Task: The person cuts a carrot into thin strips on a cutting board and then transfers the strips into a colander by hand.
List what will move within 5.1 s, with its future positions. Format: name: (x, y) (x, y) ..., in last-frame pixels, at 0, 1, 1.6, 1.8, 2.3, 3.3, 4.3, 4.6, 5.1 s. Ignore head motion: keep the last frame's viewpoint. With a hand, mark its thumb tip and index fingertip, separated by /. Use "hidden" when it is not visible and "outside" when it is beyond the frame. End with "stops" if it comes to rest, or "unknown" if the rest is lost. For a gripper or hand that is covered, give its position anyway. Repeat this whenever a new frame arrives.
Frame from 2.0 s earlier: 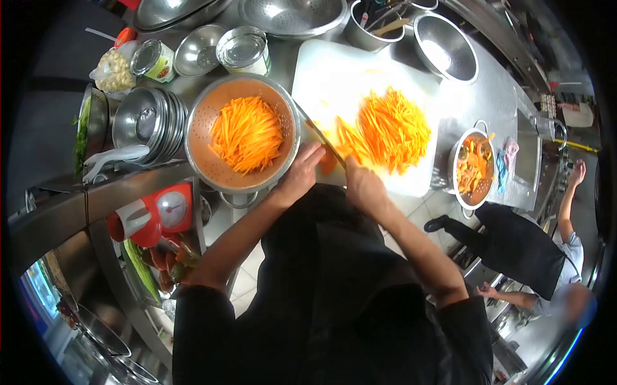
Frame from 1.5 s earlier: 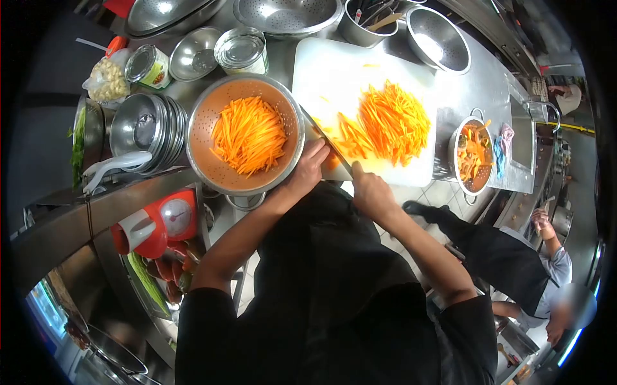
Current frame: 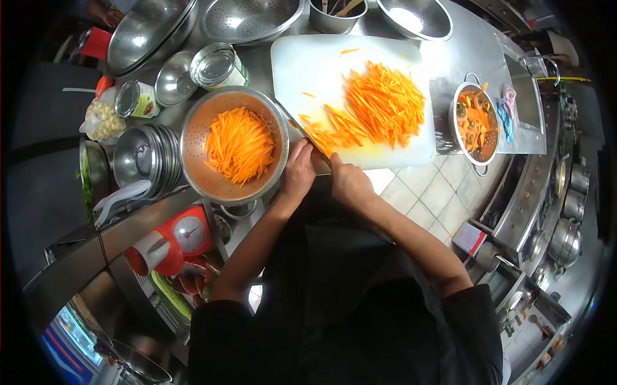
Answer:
chef's knife with orange handle: (322, 154) (390, 132) (434, 135) (441, 133) (457, 138) (441, 126) (437, 129) stops
steel colander of carrot strips: (234, 145) (234, 145) (234, 145) (234, 145) (234, 145) (234, 145) (230, 145) (269, 198) (356, 193)
left hand: (307, 152)/(311, 144) (328, 153)/(318, 124) (417, 127)/(404, 87) unknown
right hand: (342, 176)/(340, 167) (401, 148)/(398, 141) (442, 149)/(430, 136) (446, 152)/(434, 139) (464, 163)/(463, 147) (445, 164)/(447, 137) (437, 160)/(448, 144) (418, 90)/(420, 73) (399, 102)/(390, 83)

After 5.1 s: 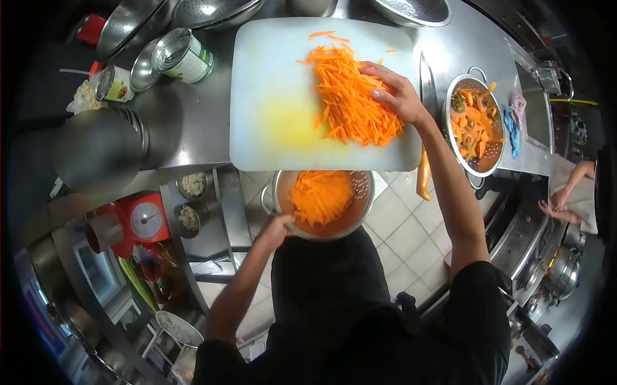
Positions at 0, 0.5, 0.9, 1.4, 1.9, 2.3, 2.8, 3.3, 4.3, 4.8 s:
steel colander of carrot strips: (323, 197) (326, 201) (306, 208) (273, 202) (271, 216) (282, 212) (276, 196) (275, 201) (405, 223) (429, 170)
pile of julienned carrot strips: (353, 99) (330, 145) (306, 191) (280, 188) (277, 205) (285, 199) (282, 187) (286, 188) (381, 215) (410, 158)
small carrot offcut: hidden hidden hidden hidden hidden hidden hidden hidden (439, 221) (465, 226)
left hand: (293, 215)/(298, 207) (283, 185)/(293, 176) (264, 196)/(274, 190) (235, 200)/(243, 195) (234, 208)/(239, 209) (249, 227)/(255, 220) (254, 216)/(258, 205) (263, 221)/(266, 208) (365, 228)/(368, 221) (407, 175)/(405, 165)
right hand: (371, 88)/(363, 67) (351, 152)/(341, 128) (332, 183)/(320, 162) (290, 65)/(294, 45) (255, 203)/(242, 187) (339, 61)/(354, 40) (276, 91)/(261, 69) (276, 173)/(264, 150) (443, 229)/(445, 223) (465, 234)/(468, 227)

